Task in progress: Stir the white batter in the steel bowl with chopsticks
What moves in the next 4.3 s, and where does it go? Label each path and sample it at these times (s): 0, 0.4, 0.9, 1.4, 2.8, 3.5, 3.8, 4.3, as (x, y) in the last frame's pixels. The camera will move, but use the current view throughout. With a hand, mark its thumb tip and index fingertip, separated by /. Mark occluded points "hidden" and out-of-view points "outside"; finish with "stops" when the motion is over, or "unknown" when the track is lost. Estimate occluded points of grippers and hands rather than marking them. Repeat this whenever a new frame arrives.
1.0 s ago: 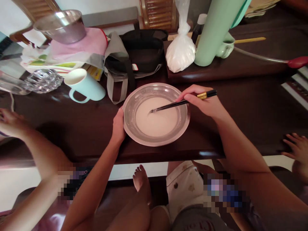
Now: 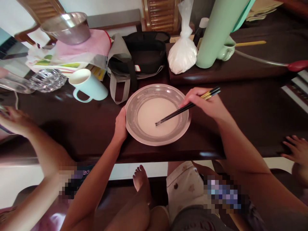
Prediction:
black chopsticks with gold bands: (188, 107) (186, 108) (175, 105) (175, 100) (185, 100) (186, 97) (187, 94) (179, 102)
right hand: (187, 97)/(184, 105) (181, 99)/(180, 108) (172, 95)/(171, 104) (174, 92)/(173, 100) (179, 89)/(179, 100) (179, 89)/(180, 98) (180, 86)/(180, 96) (177, 91)/(177, 100)

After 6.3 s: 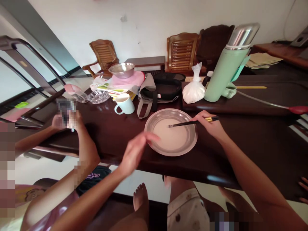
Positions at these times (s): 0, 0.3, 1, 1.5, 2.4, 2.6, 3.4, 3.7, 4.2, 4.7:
black chopsticks with gold bands: (193, 123) (190, 131) (188, 129) (201, 126) (191, 130) (196, 130) (192, 131) (195, 129) (192, 132) (197, 126)
right hand: (195, 117)/(192, 123) (194, 123)/(191, 128) (195, 119)/(191, 126) (204, 116)/(199, 122) (198, 121)/(194, 125) (200, 119)/(196, 123) (197, 123)/(192, 127) (198, 122)/(194, 126) (196, 123)/(192, 128) (199, 121)/(195, 124)

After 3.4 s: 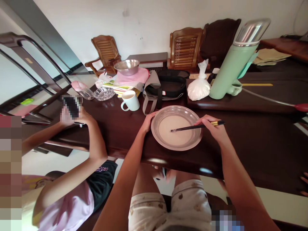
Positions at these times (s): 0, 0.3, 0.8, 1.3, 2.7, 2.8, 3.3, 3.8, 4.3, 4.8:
black chopsticks with gold bands: (197, 126) (200, 124) (197, 127) (202, 122) (203, 122) (202, 126) (198, 125) (203, 125) (199, 128) (201, 124)

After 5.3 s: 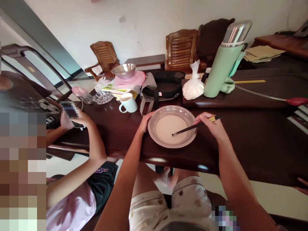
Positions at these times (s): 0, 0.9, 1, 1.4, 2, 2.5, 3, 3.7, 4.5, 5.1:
black chopsticks with gold bands: (197, 126) (193, 122) (197, 121) (198, 122) (191, 124) (193, 120) (197, 120) (191, 121) (189, 124) (190, 127)
left hand: (152, 113)/(157, 112) (152, 113)/(157, 112) (152, 113)/(157, 112) (152, 113)/(157, 112) (153, 114)/(158, 113) (153, 114)/(157, 113) (153, 114)/(157, 113) (156, 106)/(162, 110) (160, 108)/(164, 109) (160, 107)/(166, 108)
right hand: (198, 115)/(195, 120) (196, 117)/(192, 120) (199, 114)/(195, 118) (199, 114)/(196, 118) (195, 117)/(191, 120) (196, 116)/(192, 118) (199, 113)/(195, 117) (195, 117)/(191, 120) (196, 120)/(192, 124) (191, 116)/(189, 121)

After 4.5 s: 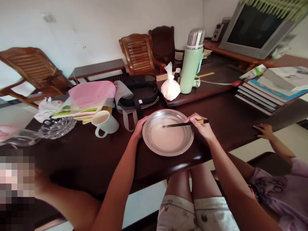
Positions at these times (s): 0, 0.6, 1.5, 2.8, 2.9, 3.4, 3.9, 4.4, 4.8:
black chopsticks with gold bands: (186, 124) (193, 127) (190, 132) (186, 130) (191, 126) (197, 129) (190, 130) (199, 128) (199, 130)
right hand: (191, 118)/(188, 123) (191, 116)/(188, 121) (192, 124)/(188, 131) (193, 124)/(188, 126) (196, 122)/(190, 123) (202, 120)/(195, 123) (197, 125)/(191, 129) (203, 121)/(196, 125) (203, 120)/(196, 123)

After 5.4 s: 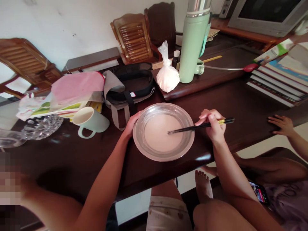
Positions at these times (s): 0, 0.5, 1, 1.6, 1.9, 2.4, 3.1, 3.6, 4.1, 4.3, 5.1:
black chopsticks with gold bands: (201, 126) (191, 128) (199, 127) (196, 124) (194, 124) (195, 129) (191, 129) (199, 126) (192, 125) (192, 128) (198, 126)
right hand: (206, 117)/(198, 119) (199, 119)/(193, 122) (205, 116)/(197, 120) (201, 117)/(195, 120) (200, 118)/(194, 120) (202, 118)/(196, 121) (198, 119)/(192, 121) (202, 116)/(196, 120) (199, 118)/(194, 121) (199, 118)/(193, 121) (203, 116)/(196, 120)

